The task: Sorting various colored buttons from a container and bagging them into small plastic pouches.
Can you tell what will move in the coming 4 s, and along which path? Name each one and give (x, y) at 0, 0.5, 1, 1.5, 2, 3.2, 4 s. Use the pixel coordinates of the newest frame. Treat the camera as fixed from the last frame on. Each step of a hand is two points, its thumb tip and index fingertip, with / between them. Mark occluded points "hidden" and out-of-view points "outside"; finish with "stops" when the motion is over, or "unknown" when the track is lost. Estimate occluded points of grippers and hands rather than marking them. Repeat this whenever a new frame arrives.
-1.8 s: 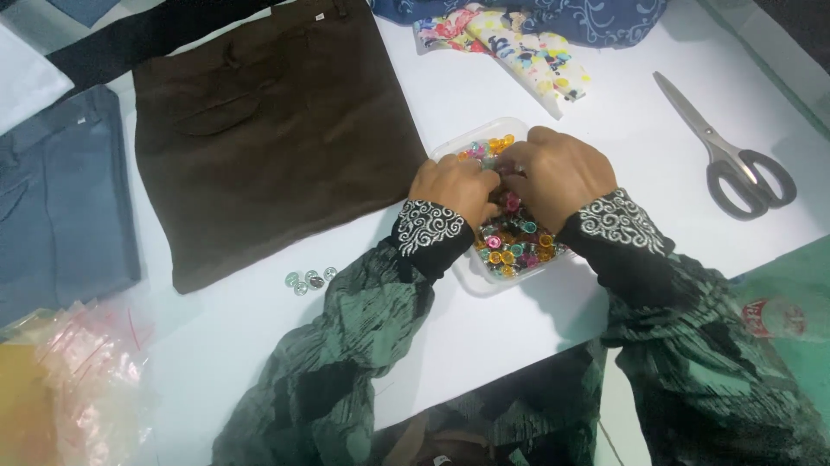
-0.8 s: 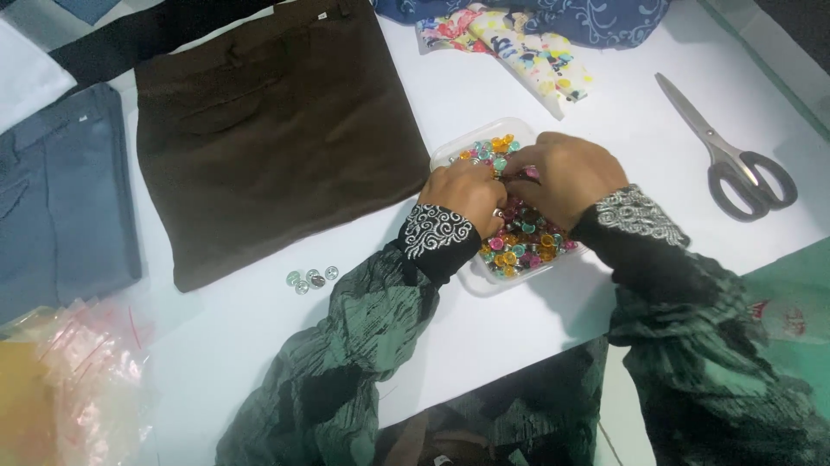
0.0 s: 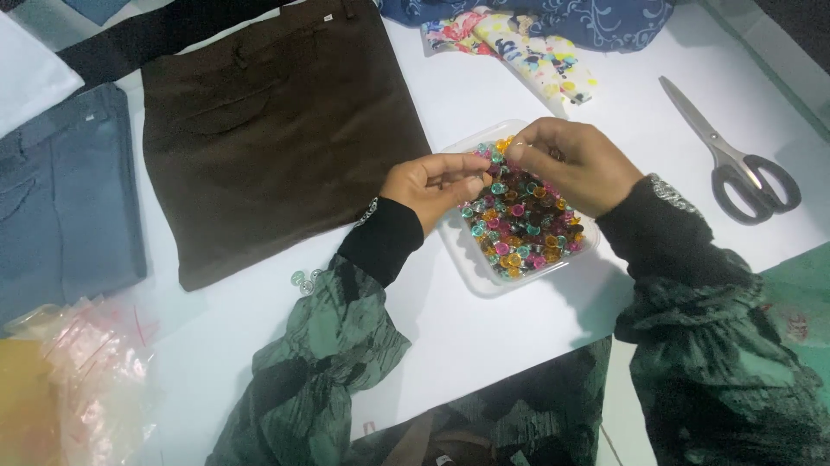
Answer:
left hand: (484, 183)/(485, 158) (475, 174)/(488, 156) (485, 156)/(501, 143) (501, 173)/(491, 161) (515, 178)/(500, 171) (508, 178)/(481, 166) (481, 180)/(489, 161)
right hand: (511, 151)/(509, 156) (543, 132)/(520, 150) (539, 141)/(539, 142) (546, 164)/(537, 162) (557, 153)/(543, 153) (527, 176)/(521, 169) (504, 171)/(506, 165)

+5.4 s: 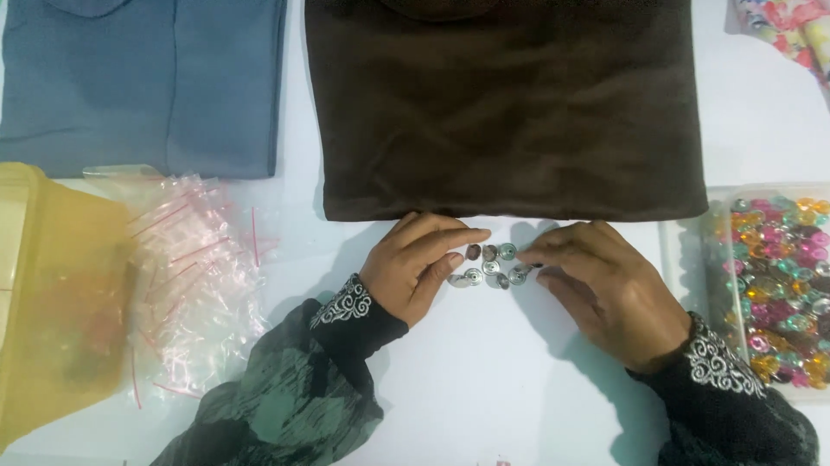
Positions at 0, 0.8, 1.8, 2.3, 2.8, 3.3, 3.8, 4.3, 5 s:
round silver button: (501, 281) (501, 281) (501, 281) (501, 281) (506, 282) (512, 279) (517, 276) hidden hidden
left hand: (454, 252)/(482, 234) (468, 254)/(491, 235) (466, 255)/(488, 234) (462, 252)/(487, 232) (452, 245)/(485, 229) (454, 243)/(483, 227) (479, 286)/(465, 279) (484, 308)/(475, 304) (484, 290)/(480, 269)
right hand: (542, 278)/(522, 254) (552, 264)/(536, 245) (524, 278)/(519, 261) (501, 267)/(485, 258) (491, 301)/(484, 250) (498, 282)/(486, 253) (506, 291)/(513, 261) (516, 290)/(516, 281) (501, 256)/(523, 254)

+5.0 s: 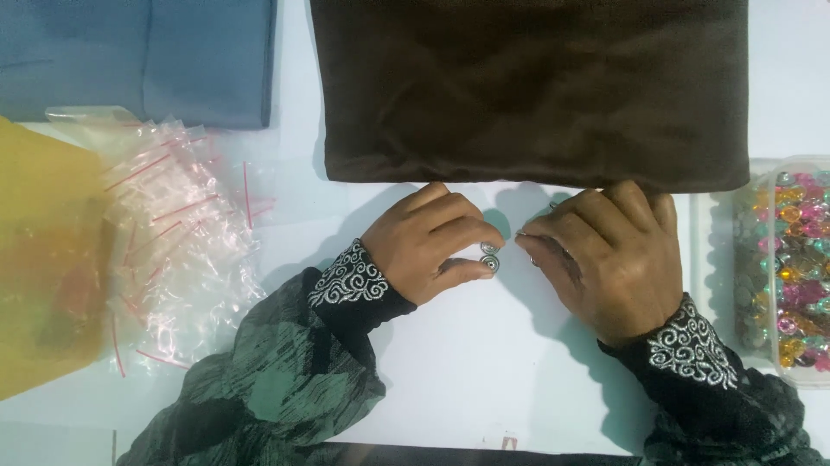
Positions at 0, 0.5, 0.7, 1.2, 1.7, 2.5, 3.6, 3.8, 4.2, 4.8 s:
round silver button: (489, 263) (495, 260) (495, 260) (495, 260) (513, 253) hidden hidden hidden hidden hidden
left hand: (495, 267)/(492, 244) (498, 261)/(498, 241) (499, 263)/(500, 241) (514, 264)/(523, 223) (517, 269)/(529, 210) (513, 266)/(530, 225) (533, 261)/(543, 215) (514, 321)/(514, 273) (32, 420)/(24, 383) (56, 398)/(22, 361)
right hand: (516, 231)/(541, 230) (564, 222)/(573, 198) (559, 218)/(556, 202) (588, 207)/(565, 192) (573, 279)/(561, 208) (557, 291)/(540, 231) (569, 274)/(561, 237) (576, 250)/(590, 211) (225, 404)/(170, 363) (120, 336)/(108, 336)

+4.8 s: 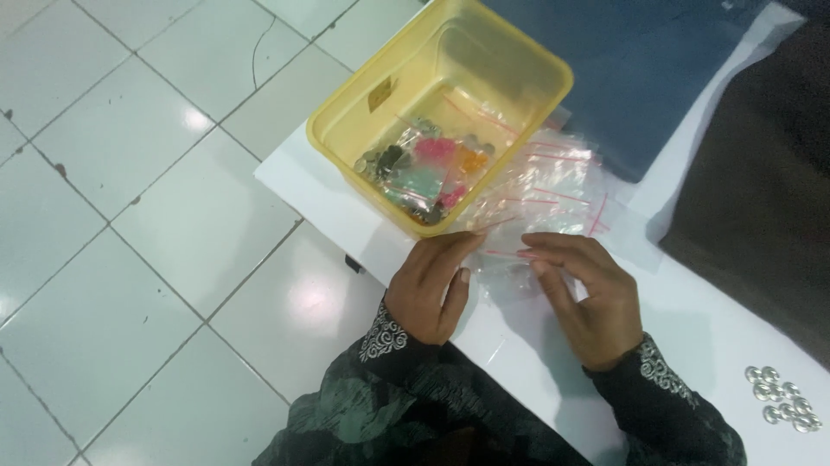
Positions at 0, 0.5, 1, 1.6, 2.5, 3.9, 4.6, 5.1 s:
small clear zip pouch: (508, 269) (618, 261) (653, 275) (771, 332) (775, 328) (736, 330) (733, 330) (740, 334)
left hand: (464, 269)/(485, 237) (490, 278)/(496, 238) (513, 256)/(523, 257) (794, 373)/(767, 328) (756, 328)/(738, 316) (726, 346)/(753, 310) (719, 337)/(747, 325) (726, 354)/(747, 334)
right hand: (533, 262)/(523, 256) (628, 270)/(629, 256) (706, 276)/(698, 272) (788, 352)/(765, 336) (794, 344)/(828, 341) (751, 355)/(758, 349) (723, 355)/(736, 336) (782, 372)/(785, 360)

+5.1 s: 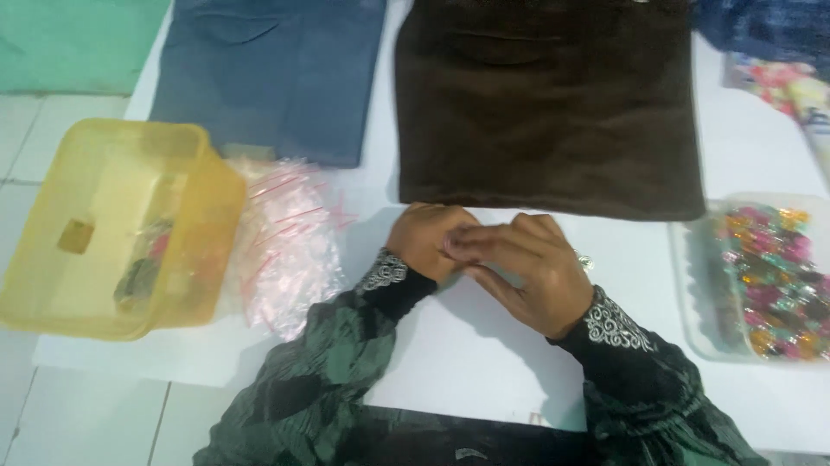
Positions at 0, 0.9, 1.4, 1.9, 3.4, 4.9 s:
small clear zip pouch: (451, 243) (517, 246) (517, 249) (517, 243) (515, 244) (508, 238)
left hand: (482, 256)/(479, 233) (552, 254)/(541, 249) (545, 262)/(536, 256) (553, 258)/(537, 249) (547, 258)/(533, 248) (530, 250)/(525, 239)
right hand: (459, 263)/(454, 253) (579, 261)/(571, 259) (589, 246)/(583, 242) (561, 230)/(553, 221) (574, 240)/(570, 231) (556, 231)/(545, 230)

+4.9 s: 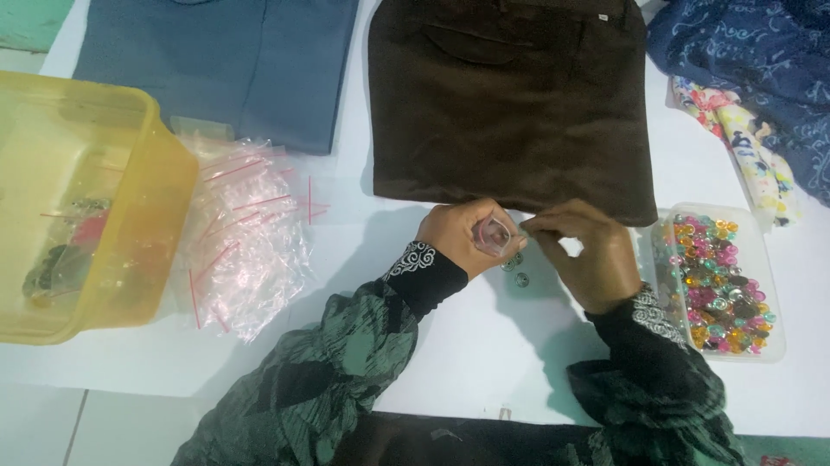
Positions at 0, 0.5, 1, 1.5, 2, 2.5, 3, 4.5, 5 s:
round silver button: hidden (517, 234) (523, 235) (539, 239) (540, 245) (547, 247) (548, 249) hidden hidden
right hand: (536, 229)/(526, 228) (525, 243)/(519, 229) (537, 241)/(527, 237) (544, 238)/(541, 237) (549, 241)/(542, 240) (552, 239)/(548, 237) (532, 223)/(532, 210) (526, 255)/(521, 253) (553, 227)/(541, 228)

